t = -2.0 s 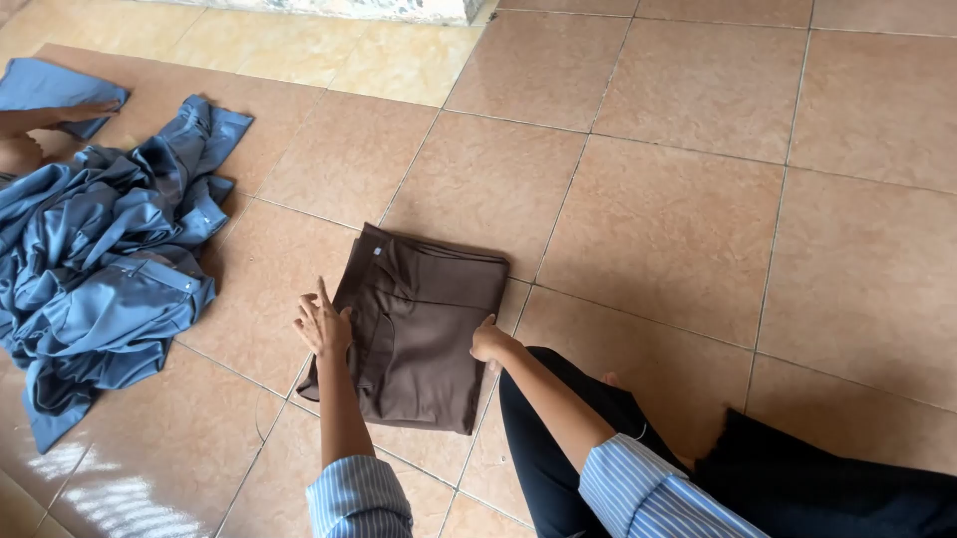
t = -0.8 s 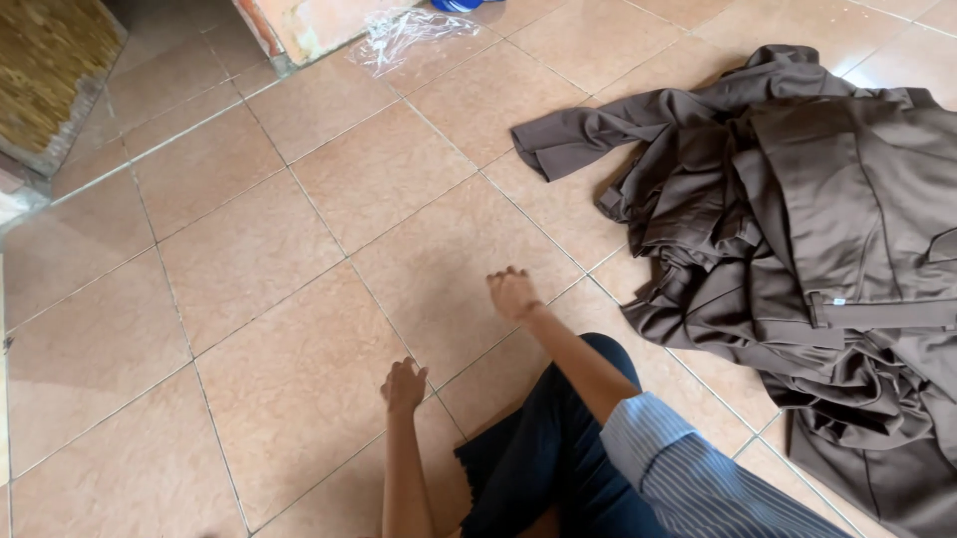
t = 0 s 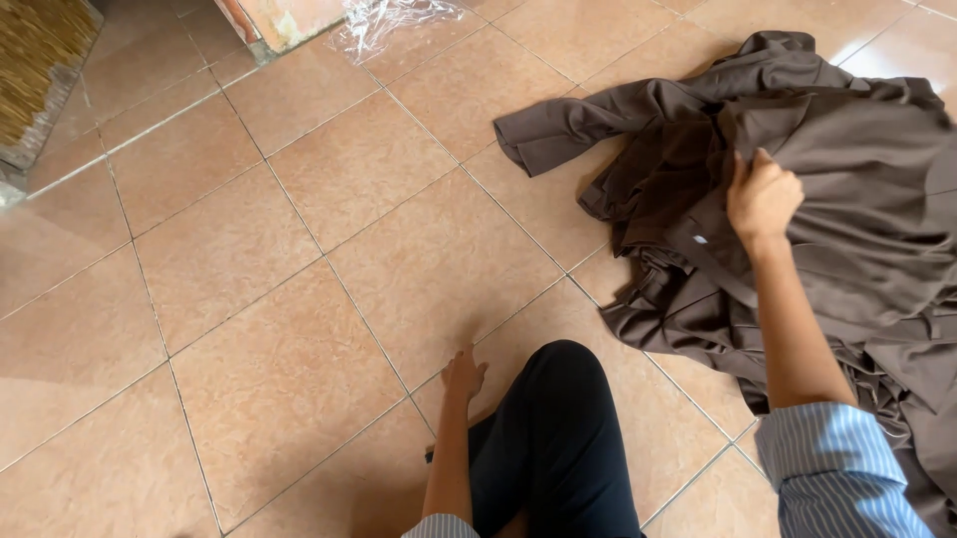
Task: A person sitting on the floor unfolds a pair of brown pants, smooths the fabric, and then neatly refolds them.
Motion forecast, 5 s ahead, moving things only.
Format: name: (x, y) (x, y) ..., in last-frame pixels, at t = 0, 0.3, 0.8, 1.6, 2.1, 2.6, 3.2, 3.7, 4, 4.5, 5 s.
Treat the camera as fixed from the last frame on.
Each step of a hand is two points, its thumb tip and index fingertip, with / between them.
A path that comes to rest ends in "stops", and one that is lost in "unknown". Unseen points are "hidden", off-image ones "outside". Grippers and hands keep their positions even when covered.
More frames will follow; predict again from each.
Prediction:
brown pants: (852, 202) (700, 219) (589, 284) (526, 317) (516, 323) (438, 347) (472, 337) (473, 329) (417, 356) (302, 298) (390, 360)
left hand: (486, 363)/(471, 347) (513, 327)/(473, 291) (381, 361)/(373, 348) (419, 473)/(382, 439) (396, 485)/(380, 469) (303, 410)/(278, 410) (342, 366)/(323, 367) (303, 332)/(301, 309) (162, 366)/(163, 333) (77, 468)/(44, 441) (281, 517)/(239, 534)
right hand: (735, 152)/(755, 154) (538, 165)/(551, 185) (466, 330)/(487, 326) (429, 410)/(423, 377) (407, 367)/(420, 337) (391, 268)/(417, 226) (357, 331)/(359, 311) (370, 354)/(366, 301) (488, 337)/(488, 302) (463, 237)/(452, 218) (464, 315)/(479, 314)

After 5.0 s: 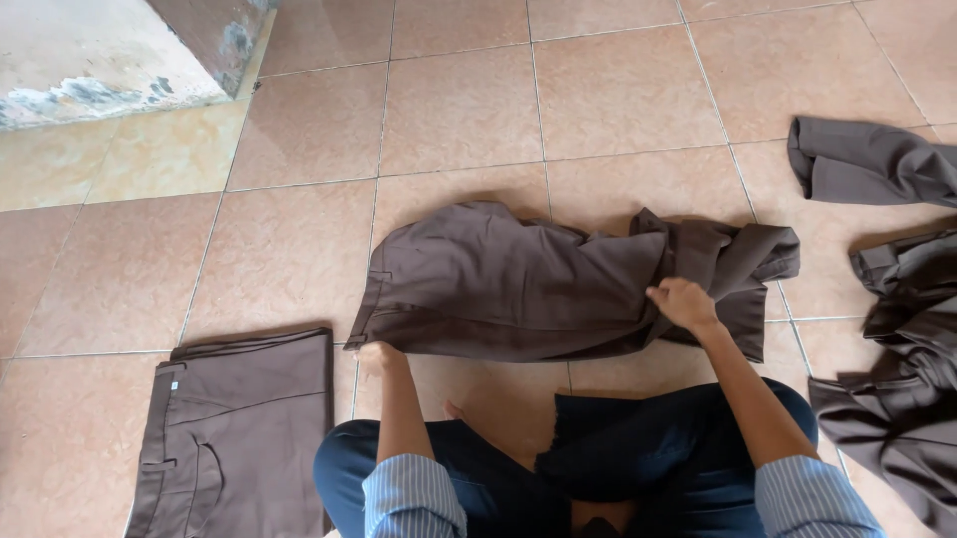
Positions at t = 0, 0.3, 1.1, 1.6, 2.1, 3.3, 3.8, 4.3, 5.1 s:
brown pants: (561, 291) (558, 286) (537, 300) (555, 307) (553, 302) (555, 304) (564, 299) (547, 300) (599, 307)
left hand: (396, 359)/(362, 352) (421, 321)/(413, 339) (363, 329)/(346, 348) (370, 338)/(375, 352) (414, 343)/(411, 362) (541, 249)/(533, 244) (568, 187)/(547, 172) (706, 214)/(691, 184) (739, 115)/(750, 91)
right hand: (650, 290)/(661, 297) (663, 270)/(680, 261) (715, 297)/(730, 286) (824, 328)/(865, 346) (687, 212)/(707, 203) (711, 308)/(714, 286) (766, 288)/(770, 279) (814, 263)/(770, 250) (782, 259)/(775, 246)

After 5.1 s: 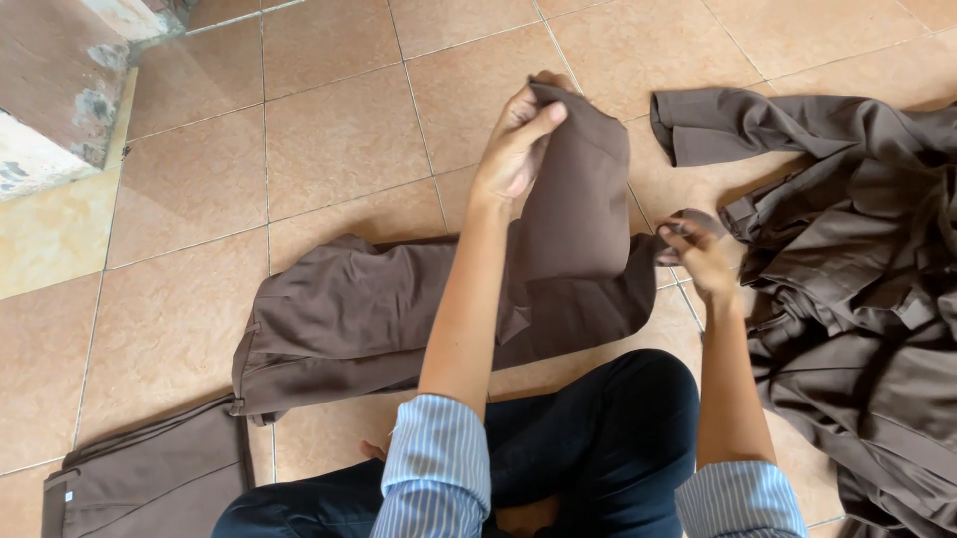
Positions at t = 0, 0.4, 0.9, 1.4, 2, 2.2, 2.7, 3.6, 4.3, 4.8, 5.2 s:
brown pants: (508, 306) (470, 304) (472, 310) (473, 307) (539, 296) (539, 296) (542, 305) (542, 298) (529, 287) (533, 282) (517, 288)
left hand: (566, 112)/(571, 89) (628, 274)/(600, 238) (577, 289)/(573, 286) (617, 284)/(626, 267) (469, 352)/(469, 343) (441, 325)/(441, 315) (469, 386)/(489, 372) (363, 369)/(357, 362) (363, 345)/(346, 354) (350, 364)/(333, 355) (345, 313)/(356, 313)
right hand: (665, 231)/(659, 220) (637, 240)/(624, 240) (636, 258)/(654, 254) (637, 251)/(642, 252) (839, 240)/(855, 222) (855, 234)/(843, 235) (796, 280)/(818, 258) (677, 348)/(669, 324) (716, 282)/(721, 276) (419, 354)/(417, 315) (375, 354)/(380, 304)

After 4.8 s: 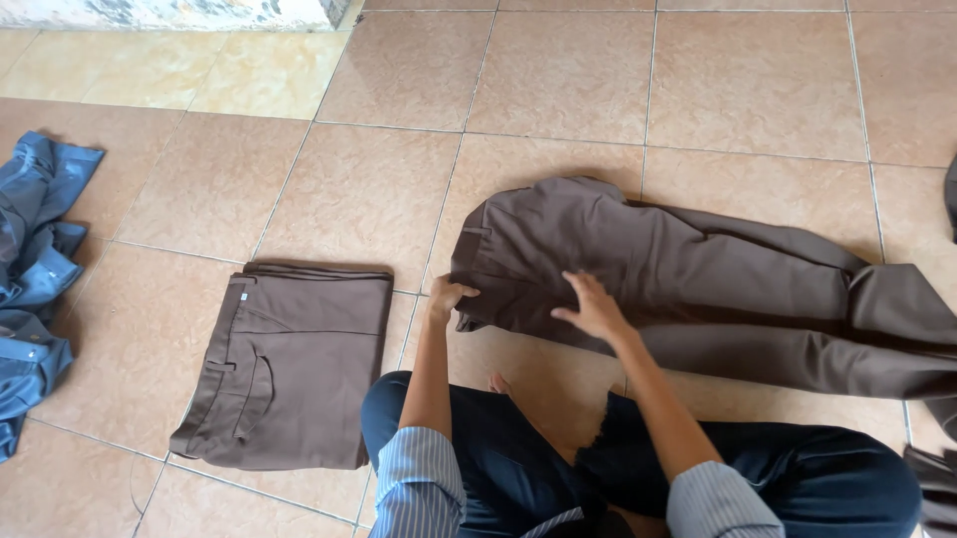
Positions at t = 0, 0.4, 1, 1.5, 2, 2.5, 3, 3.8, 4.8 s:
brown pants: (703, 291) (702, 293) (698, 293) (703, 289) (711, 294) (702, 296) (700, 291) (696, 285) (584, 176)
left hand: (483, 292)/(467, 277) (515, 246)/(519, 249) (486, 265)/(470, 259) (475, 238)/(439, 269) (474, 230)/(506, 276) (470, 236)/(433, 230) (444, 228)/(426, 237) (436, 234)/(419, 246) (371, 206)/(359, 208)
right hand: (556, 312)/(566, 274) (519, 294)/(540, 250) (548, 219)/(573, 201) (521, 266)/(514, 222) (540, 257)/(536, 225) (585, 326)/(570, 285) (759, 281)/(762, 280) (789, 335)/(781, 341) (796, 260)/(790, 222)

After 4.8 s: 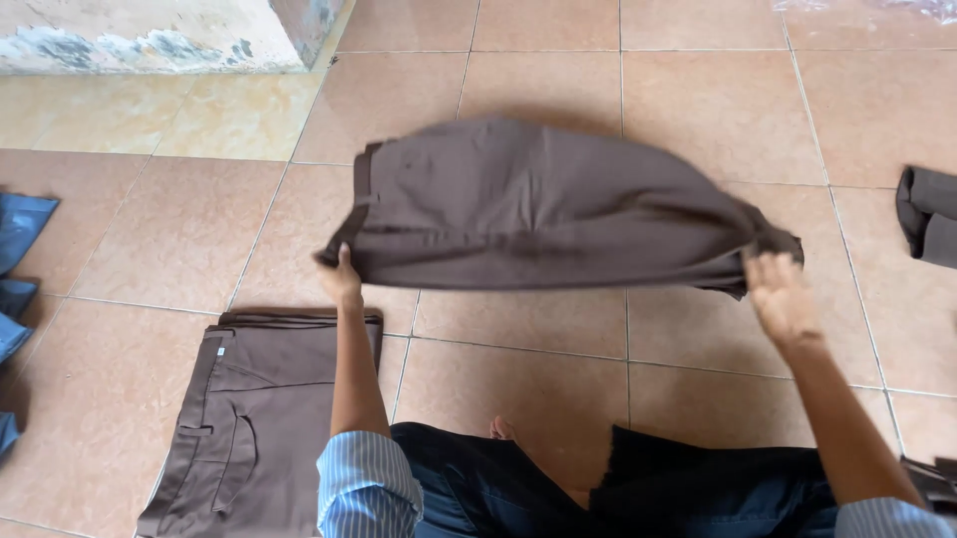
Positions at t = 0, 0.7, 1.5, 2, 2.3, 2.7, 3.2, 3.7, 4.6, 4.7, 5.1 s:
brown pants: (561, 209) (567, 286) (546, 290) (540, 291) (550, 288) (629, 280) (608, 297) (621, 296) stops
left hand: (344, 247)/(331, 249) (541, 307)/(510, 290) (584, 345)/(556, 323) (585, 344)/(558, 322) (585, 343)/(557, 321) (581, 342)/(553, 320) (579, 343)/(551, 320) (592, 343)/(561, 319) (621, 298)/(599, 268) stops
right hand: (767, 281)/(758, 246) (709, 343)/(710, 342) (648, 269)/(639, 254) (709, 291)/(712, 297) (749, 247)/(752, 243) (944, 243)/outside (898, 357)/outside (931, 355)/outside (757, 267)/(763, 241) (764, 260)/(772, 236) (725, 313)/(722, 283)

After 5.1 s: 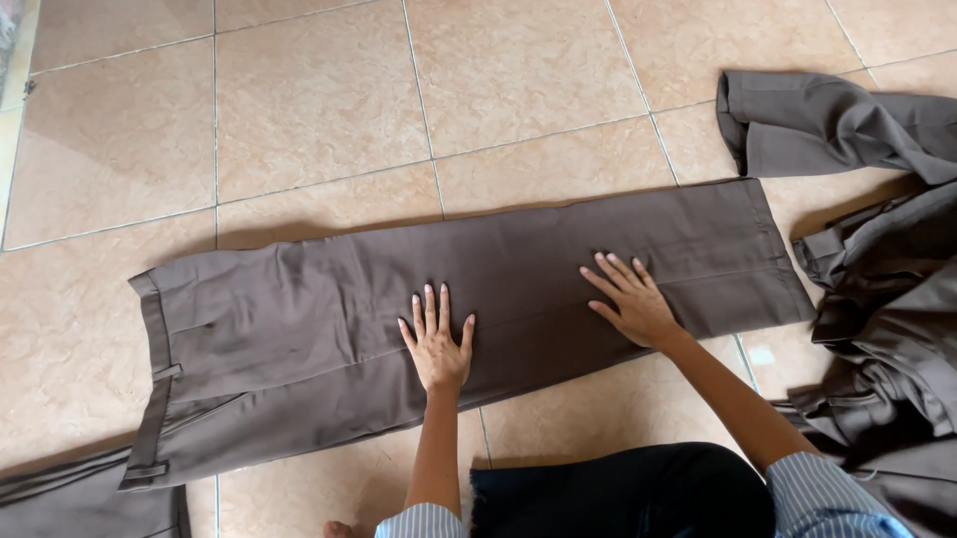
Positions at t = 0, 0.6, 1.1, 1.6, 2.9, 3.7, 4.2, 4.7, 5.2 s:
left hand: (474, 318)/(445, 288) (476, 320)/(447, 290) (476, 321)/(446, 291) (474, 319)/(446, 288) (452, 332)/(429, 301) (353, 307)/(337, 266) (235, 301)/(194, 288) (293, 390)/(264, 348) (308, 369)/(274, 328)
right hand: (592, 306)/(584, 272) (678, 220)/(693, 186) (660, 210)/(670, 178) (556, 341)/(543, 306) (486, 324)/(488, 292) (492, 328)/(495, 293) (486, 328)/(489, 293) (493, 324)/(497, 292) (497, 318)/(502, 287)

